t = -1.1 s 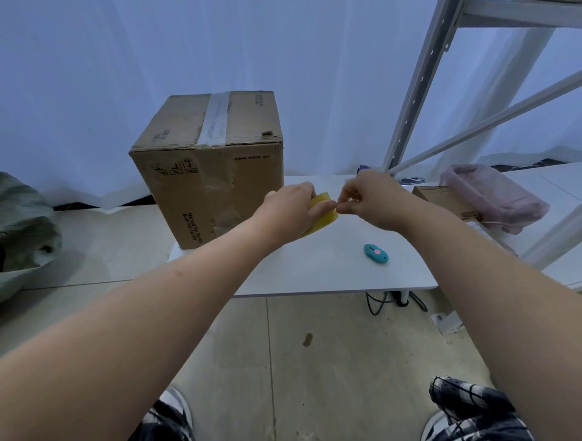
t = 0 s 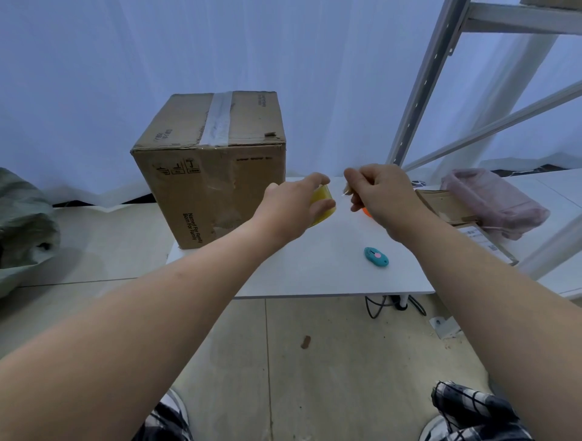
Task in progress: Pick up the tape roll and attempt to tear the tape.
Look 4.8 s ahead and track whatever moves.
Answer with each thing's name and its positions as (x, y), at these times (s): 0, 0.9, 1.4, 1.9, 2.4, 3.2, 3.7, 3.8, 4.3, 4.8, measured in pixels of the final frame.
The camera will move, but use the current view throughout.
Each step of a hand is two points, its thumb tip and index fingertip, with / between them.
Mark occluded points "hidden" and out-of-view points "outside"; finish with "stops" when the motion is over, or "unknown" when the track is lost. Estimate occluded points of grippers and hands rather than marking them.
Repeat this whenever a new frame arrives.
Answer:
yellow tape roll: (318, 206) (306, 209) (303, 210) (319, 209) (312, 209) (312, 209) (320, 208) (319, 221) (328, 214) (339, 203)
left hand: (333, 195)/(326, 172) (321, 199)/(313, 180) (318, 200)/(310, 185) (333, 198)/(323, 181) (327, 199)/(315, 181) (329, 200)/(315, 181) (337, 204)/(326, 175) (338, 206)/(327, 178) (342, 206)/(334, 182) (350, 196)/(342, 181)
right hand: (349, 168)/(346, 191) (345, 172)/(350, 172) (328, 189)/(334, 198) (353, 181)/(341, 179) (326, 193)/(326, 190) (331, 187)/(333, 193) (339, 188)/(335, 191) (340, 182)/(334, 184) (351, 179)/(344, 175) (346, 185)/(342, 181)

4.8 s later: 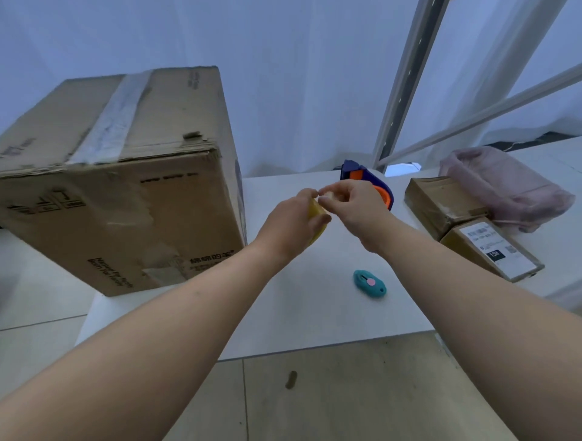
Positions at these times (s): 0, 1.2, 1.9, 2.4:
yellow tape roll: (315, 219) (291, 212) (271, 198) (271, 198)
small teal box cutter: (369, 283) (368, 284) (326, 205) (321, 204)
left hand: (327, 210)/(316, 188) (312, 219)/(297, 219) (295, 213)/(283, 198) (304, 209)/(283, 191)
right hand: (321, 195)/(317, 189) (351, 295)/(360, 264) (320, 204)/(332, 195) (315, 202)/(329, 196)

